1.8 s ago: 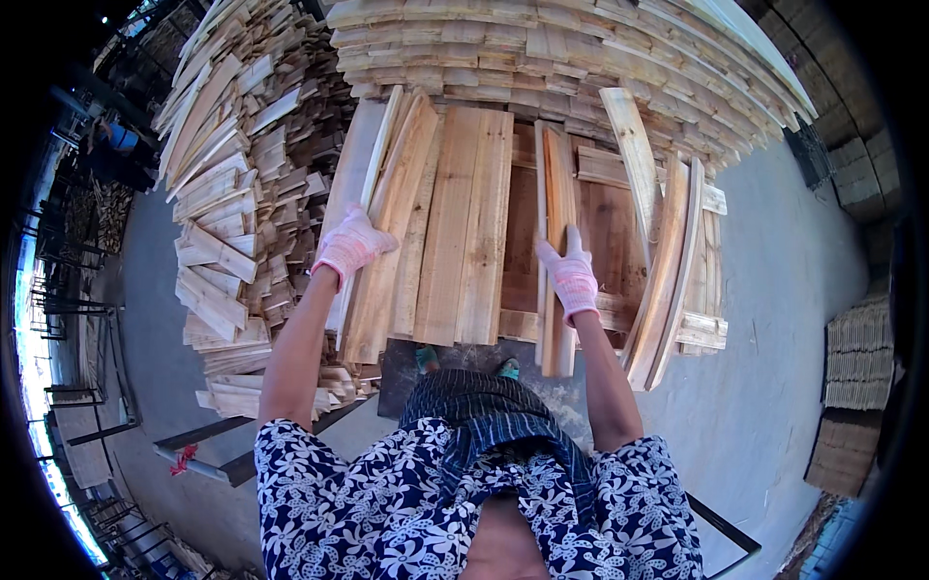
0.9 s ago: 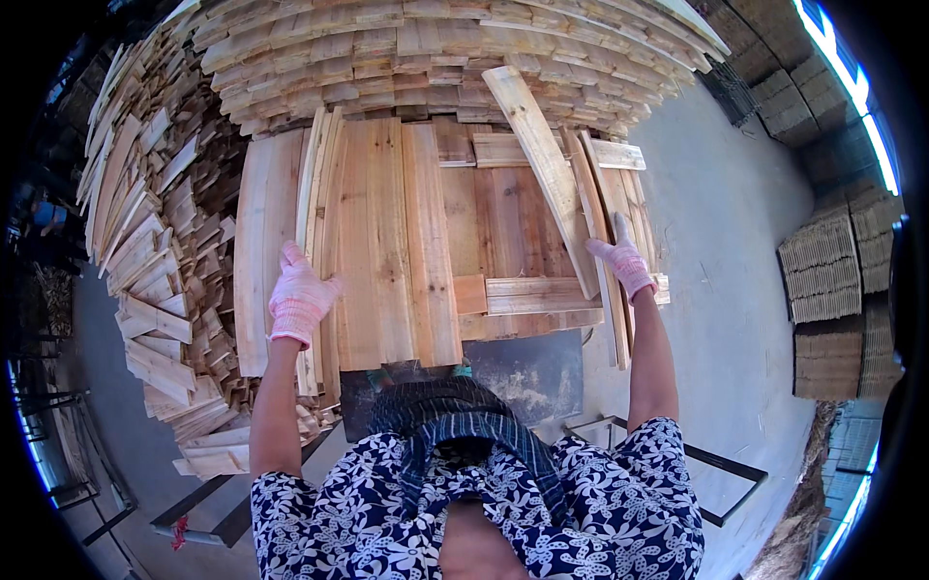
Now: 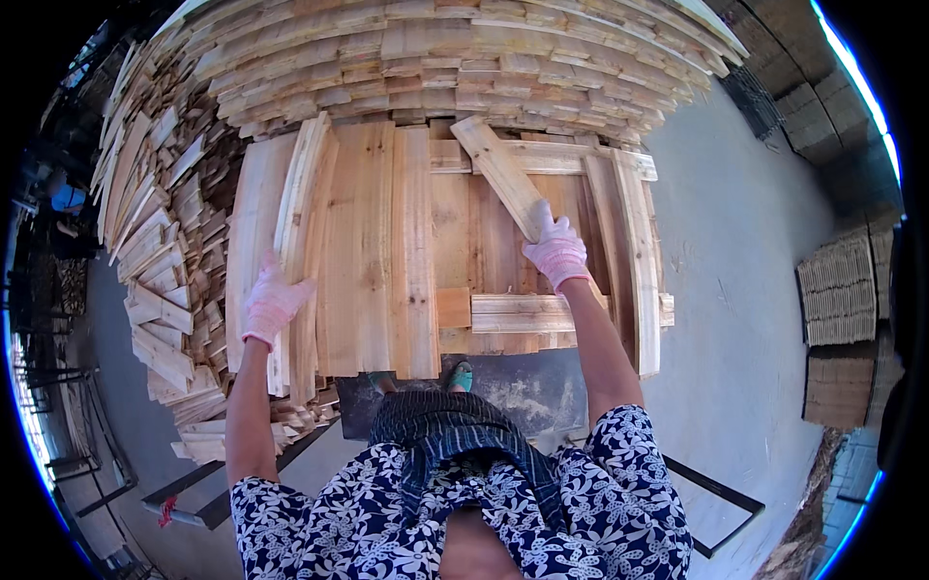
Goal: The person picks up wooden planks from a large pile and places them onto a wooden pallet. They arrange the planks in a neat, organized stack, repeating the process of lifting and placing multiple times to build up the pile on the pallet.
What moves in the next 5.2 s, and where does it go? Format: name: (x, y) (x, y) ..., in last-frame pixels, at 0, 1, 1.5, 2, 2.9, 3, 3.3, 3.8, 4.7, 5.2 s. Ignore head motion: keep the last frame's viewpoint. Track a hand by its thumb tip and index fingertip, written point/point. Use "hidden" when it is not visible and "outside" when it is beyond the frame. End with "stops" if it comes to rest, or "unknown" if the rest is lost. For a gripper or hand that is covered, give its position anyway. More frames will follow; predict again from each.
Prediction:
bundle of pale wooden planks: (298, 249) (302, 255) (293, 255) (315, 269) (382, 265) (386, 266) (360, 269) (331, 418) (369, 375) (366, 373)
small bunch of tan wooden planks: (610, 249) (610, 249) (608, 255) (609, 246) (395, 263) (393, 268) (380, 267) (358, 248) (323, 153) (328, 158)
pale wide wooden plank: (523, 200) (436, 238) (447, 249) stops
left hand: (305, 284)/(265, 254) (309, 285)/(270, 258) (293, 292)/(259, 263) (324, 305)/(282, 272) (375, 252)/(346, 247) (369, 223)/(352, 226) (335, 222)/(307, 215) (298, 416)/(304, 409) (350, 358)/(349, 362) (342, 359)/(346, 359)
right hand: (527, 246)/(545, 207) (454, 254)/(482, 228) (601, 244)/(631, 220) (593, 261)/(619, 229) (379, 243)/(400, 223) (373, 249)/(405, 225) (372, 269)/(390, 220) (397, 266)/(370, 229) (348, 171)/(327, 146) (352, 185)/(329, 158)

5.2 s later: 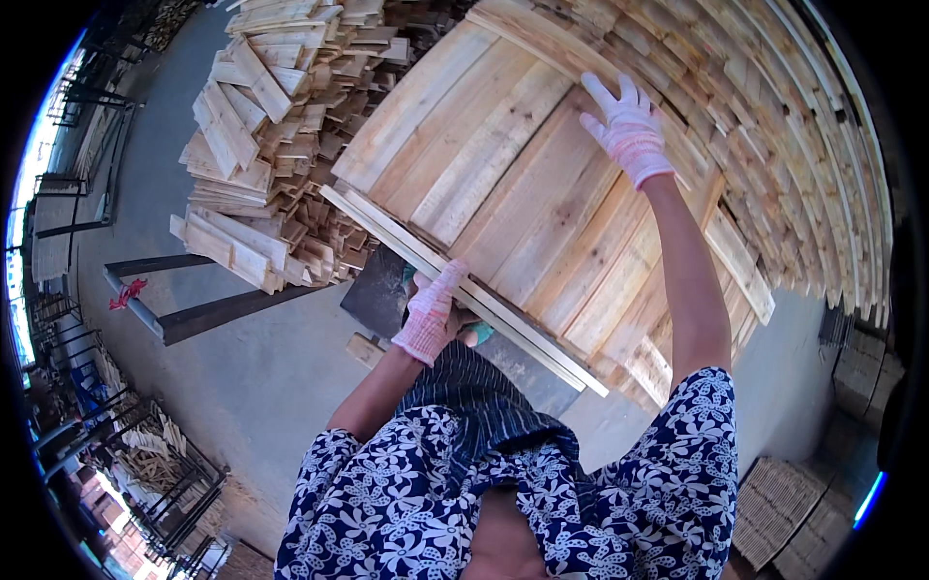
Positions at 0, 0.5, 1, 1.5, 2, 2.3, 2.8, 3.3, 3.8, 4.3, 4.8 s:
bundle of pale wooden planks: (457, 290) (473, 285) (495, 204) (486, 189) (478, 190) (499, 216) stops
left hand: (457, 268)/(450, 264) (478, 268)/(461, 266) (364, 153)/(326, 153) (364, 125)/(363, 134) (315, 129)/(320, 124) (272, 86)/(280, 89) (286, 6)/(293, 10) outside outside outside outside
right hand: (591, 123)/(592, 82) (654, 251)/(679, 233) (548, 294)/(551, 236) (542, 275)/(543, 225) (539, 275)/(543, 225) (536, 196)/(541, 148) outside outside outside outside outside

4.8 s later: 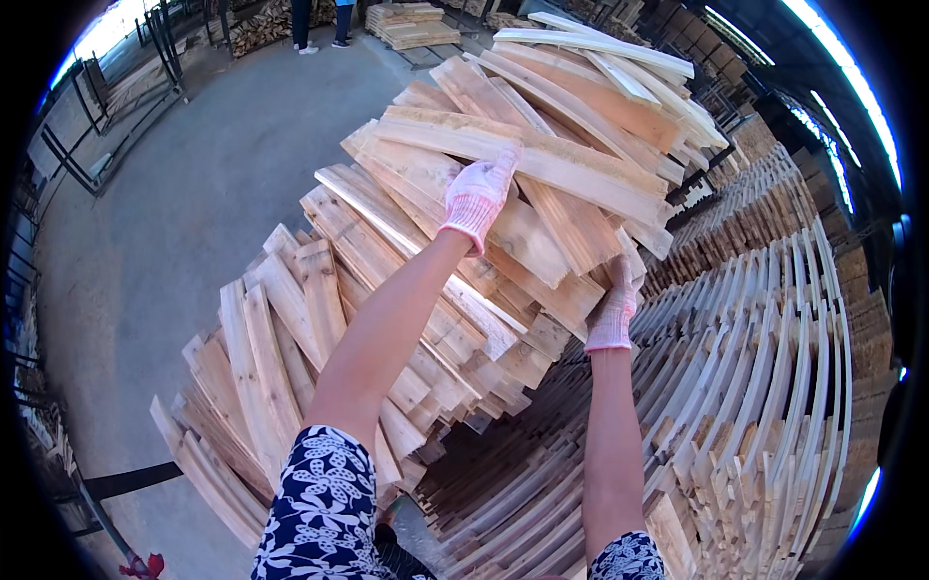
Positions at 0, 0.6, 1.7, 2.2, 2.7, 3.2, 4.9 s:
large bundle of mixed wooden planks: (508, 186) (422, 303) (345, 443) (325, 493) (309, 571) outside outside
left hand: (510, 157)/(509, 173) (394, 324)/(394, 324) (294, 470)/(332, 466) (268, 524)/(301, 501) outside/(291, 577) outside outside/(607, 572)
right hand: (620, 255)/(635, 261) (466, 445)/(500, 427) (394, 496)/(400, 456) (367, 549)/(362, 496) outside/(356, 572) outside outside

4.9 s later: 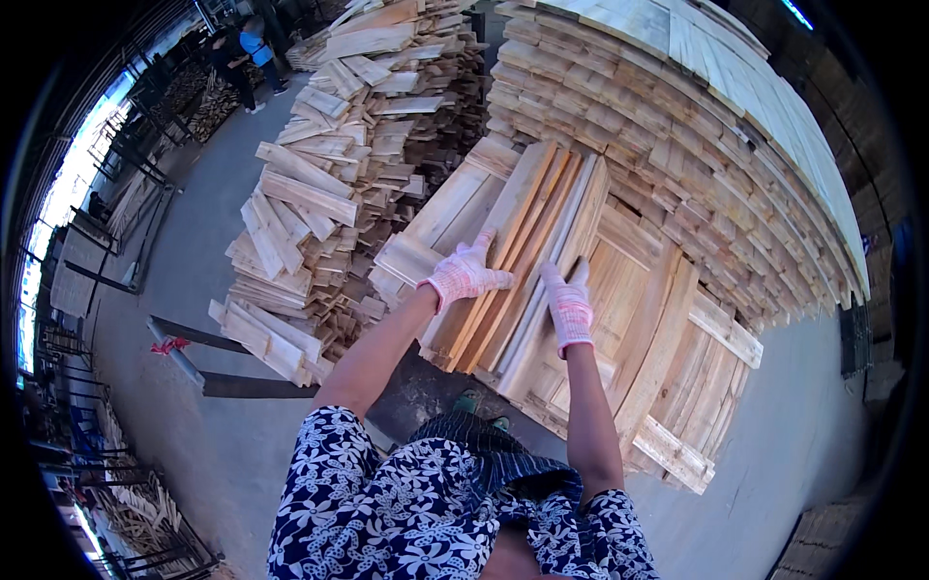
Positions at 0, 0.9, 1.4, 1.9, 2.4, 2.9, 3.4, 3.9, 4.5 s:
large bundle of mixed wooden planks: (523, 261) (665, 364) (679, 378) (673, 372) stops
pair of narrow wooden planks: hidden (535, 257) (535, 257) (507, 242) (684, 369) (706, 401) (699, 397) (703, 382) hidden
light tan wooden plank: hidden (620, 279) (620, 279) (620, 279) (620, 279) (620, 279) (551, 278) (731, 411) hidden
left hand: (509, 283)/(481, 230) (629, 395)/(626, 334) (672, 404)/(673, 369) (473, 287)/(454, 236) (658, 406)/(633, 356) (662, 420)/(664, 387) (478, 325)/(446, 281) (679, 461)/(680, 430) (353, 302)/(356, 299)
right hand: (551, 273)/(596, 270) (653, 366)/(674, 355) (689, 383)/(705, 378) (666, 464)/(681, 420) (677, 465)/(679, 433) (701, 391)/(720, 379) (693, 386)/(706, 372) (726, 386)/(742, 372) (710, 343)/(718, 327)

